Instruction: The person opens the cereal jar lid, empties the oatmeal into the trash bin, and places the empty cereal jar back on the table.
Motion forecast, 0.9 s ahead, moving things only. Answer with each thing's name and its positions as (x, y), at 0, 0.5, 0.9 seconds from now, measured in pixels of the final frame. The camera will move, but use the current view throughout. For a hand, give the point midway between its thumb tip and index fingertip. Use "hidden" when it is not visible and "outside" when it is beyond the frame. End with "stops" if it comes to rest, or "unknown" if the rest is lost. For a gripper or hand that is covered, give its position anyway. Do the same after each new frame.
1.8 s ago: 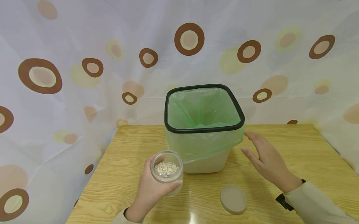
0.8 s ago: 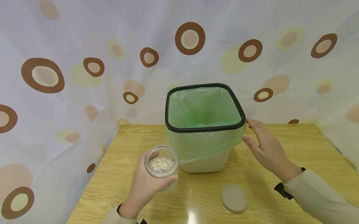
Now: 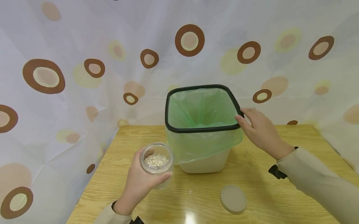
clear cereal jar: (158, 165) (158, 161) (156, 157)
left hand: (166, 158) (167, 153) (164, 150)
right hand: (239, 112) (238, 112) (237, 103)

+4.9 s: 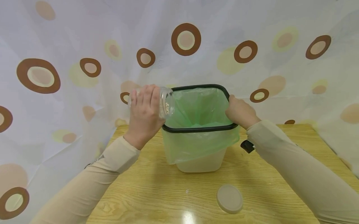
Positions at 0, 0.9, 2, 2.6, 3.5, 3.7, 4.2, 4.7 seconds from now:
left hand: (166, 101) (167, 99) (167, 96) stops

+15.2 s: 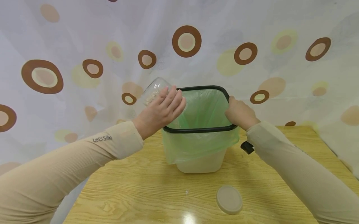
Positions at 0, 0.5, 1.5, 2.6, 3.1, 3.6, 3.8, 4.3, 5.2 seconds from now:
clear cereal jar: (164, 100) (164, 99) (165, 99) (168, 93) (171, 95) (173, 95) stops
left hand: (181, 101) (181, 101) (182, 100) (187, 93) (190, 95) (192, 97) (192, 98) (190, 98) (193, 100)

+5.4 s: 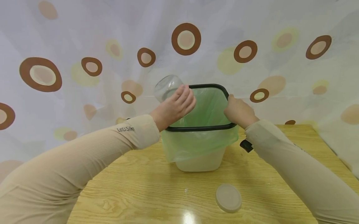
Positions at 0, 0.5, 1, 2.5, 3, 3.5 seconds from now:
clear cereal jar: (174, 95) (173, 95) (174, 96) (168, 86) (169, 91) (171, 95)
left hand: (192, 99) (192, 99) (192, 101) (188, 89) unknown

